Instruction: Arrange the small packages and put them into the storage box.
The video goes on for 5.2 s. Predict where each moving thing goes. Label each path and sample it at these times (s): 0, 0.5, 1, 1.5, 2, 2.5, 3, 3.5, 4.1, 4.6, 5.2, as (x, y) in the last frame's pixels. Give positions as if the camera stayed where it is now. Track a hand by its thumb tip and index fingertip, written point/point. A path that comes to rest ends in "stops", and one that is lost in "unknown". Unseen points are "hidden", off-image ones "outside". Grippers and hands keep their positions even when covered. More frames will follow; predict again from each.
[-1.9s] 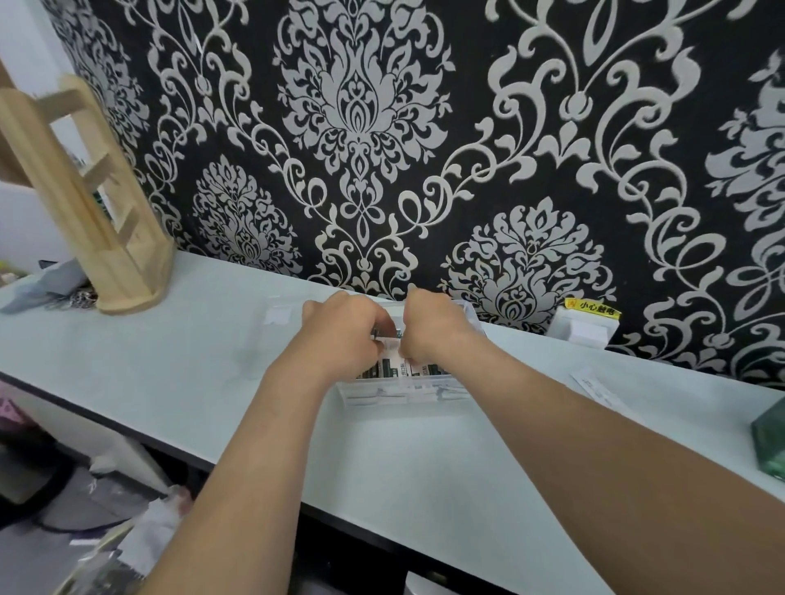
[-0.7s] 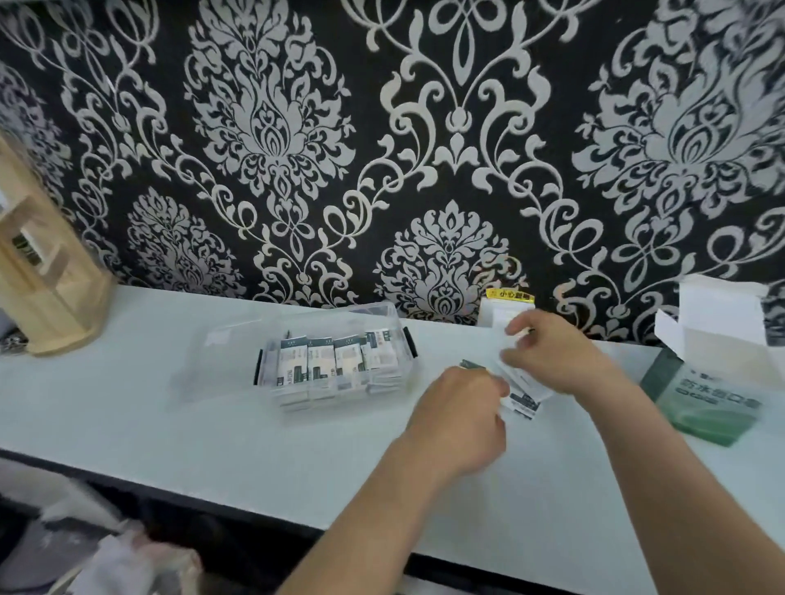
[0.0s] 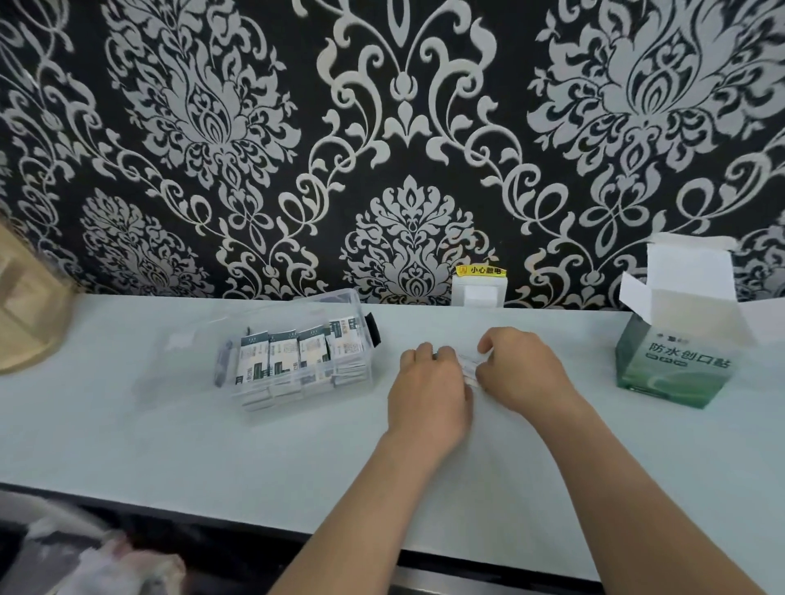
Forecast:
small white and green bandage packet: (471, 368) (479, 373) (484, 373) (542, 356) (475, 338) (511, 350) (503, 364) (493, 352) (498, 333) (480, 348) (415, 323)
small white and green bandage packet: hidden hidden hidden (480, 341) (466, 334) (507, 350) (499, 364) (492, 353) (496, 333) (479, 348) (417, 323)
small white and green bandage packet: (465, 405) (465, 405) (465, 405) (465, 405) (465, 405) (465, 405) (469, 407) (513, 390) (512, 335) (490, 351) (393, 331)
left hand: (456, 376)/(448, 359) (442, 357)/(448, 328) (444, 351)/(456, 353) (454, 329)/(468, 322) (449, 329)/(452, 304) (454, 381)/(467, 339) (443, 374)/(453, 368) (474, 344)/(481, 345) (458, 338)/(469, 328) (472, 356)/(491, 337) (407, 326)/(420, 334)
right hand: (483, 361)/(483, 347) (486, 372)/(484, 364) (493, 379)/(488, 359) (528, 335)/(524, 358) (483, 333)/(459, 320) (512, 347)/(504, 344) (511, 361)/(499, 363) (489, 332)/(471, 354) (512, 323)/(505, 320) (489, 323)/(481, 312) (429, 314)/(415, 291)

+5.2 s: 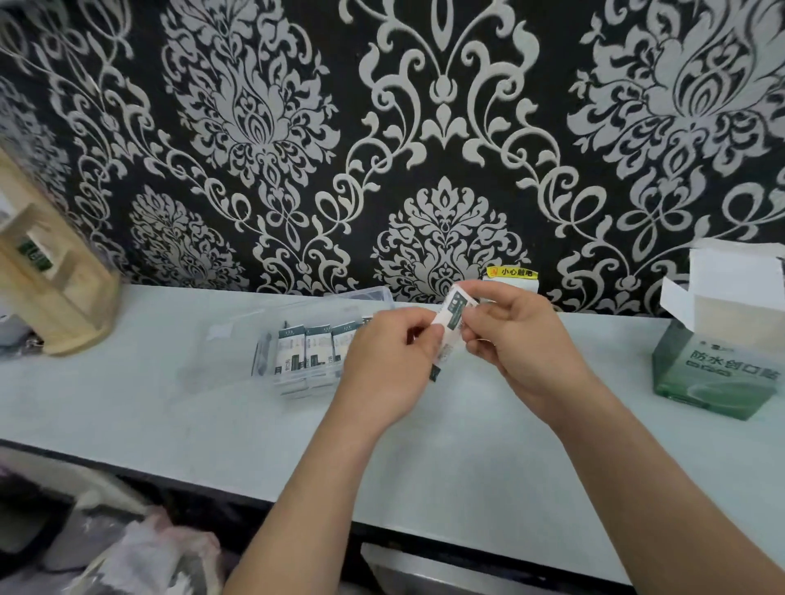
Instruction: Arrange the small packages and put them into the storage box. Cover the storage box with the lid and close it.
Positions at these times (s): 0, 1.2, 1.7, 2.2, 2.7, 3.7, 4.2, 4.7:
small white and green bandage packet: (450, 321) (344, 348) (345, 348) hidden hidden hidden hidden hidden
clear plastic lid with sticker: (221, 355) (221, 355) (221, 355) (221, 355) (221, 355) (212, 360) (150, 242) (279, 290)
left hand: (442, 323)/(455, 332) (344, 356)/(350, 335) (340, 338)/(352, 331) (339, 338)/(363, 346) (328, 332)/(357, 326) (226, 378)/(244, 372) (127, 287)/(126, 279) (208, 297)/(219, 299)
right hand: (463, 313)/(449, 290) (358, 310)/(350, 297) (376, 317)/(353, 326) (387, 317)/(386, 293) (385, 316)/(375, 296) (269, 353)/(270, 368) (287, 289)/(301, 262) (366, 288)/(360, 305)

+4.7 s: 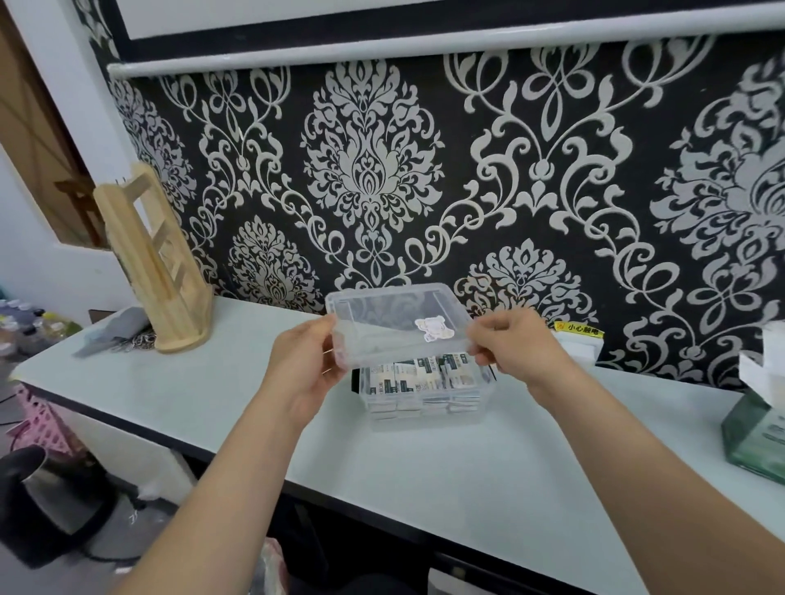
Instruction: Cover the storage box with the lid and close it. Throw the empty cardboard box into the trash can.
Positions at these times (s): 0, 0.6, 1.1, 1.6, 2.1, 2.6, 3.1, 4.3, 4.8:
clear plastic lid with sticker: (400, 323) (424, 356) (427, 361) (430, 365) (427, 366) (434, 364) (463, 358) stops
green and white cardboard box: (759, 423) (759, 423) (759, 423) (759, 423) (759, 423) (759, 423) (759, 423) (602, 372) (369, 365)
left hand: (338, 321)/(347, 324) (363, 358)/(361, 382) (365, 358)/(353, 381) (373, 372)/(375, 384) (373, 365)/(366, 381) (404, 370)/(387, 361) (535, 384)/(561, 377) (615, 364)/(602, 369) (321, 335)/(345, 345)
right hand: (472, 330)/(464, 344) (495, 368)/(496, 369) (490, 366)/(499, 373) (485, 377)/(493, 370) (500, 369)/(490, 365) (501, 369)/(491, 368) (621, 363)/(619, 322) (704, 347)/(684, 339) (375, 356)/(394, 327)

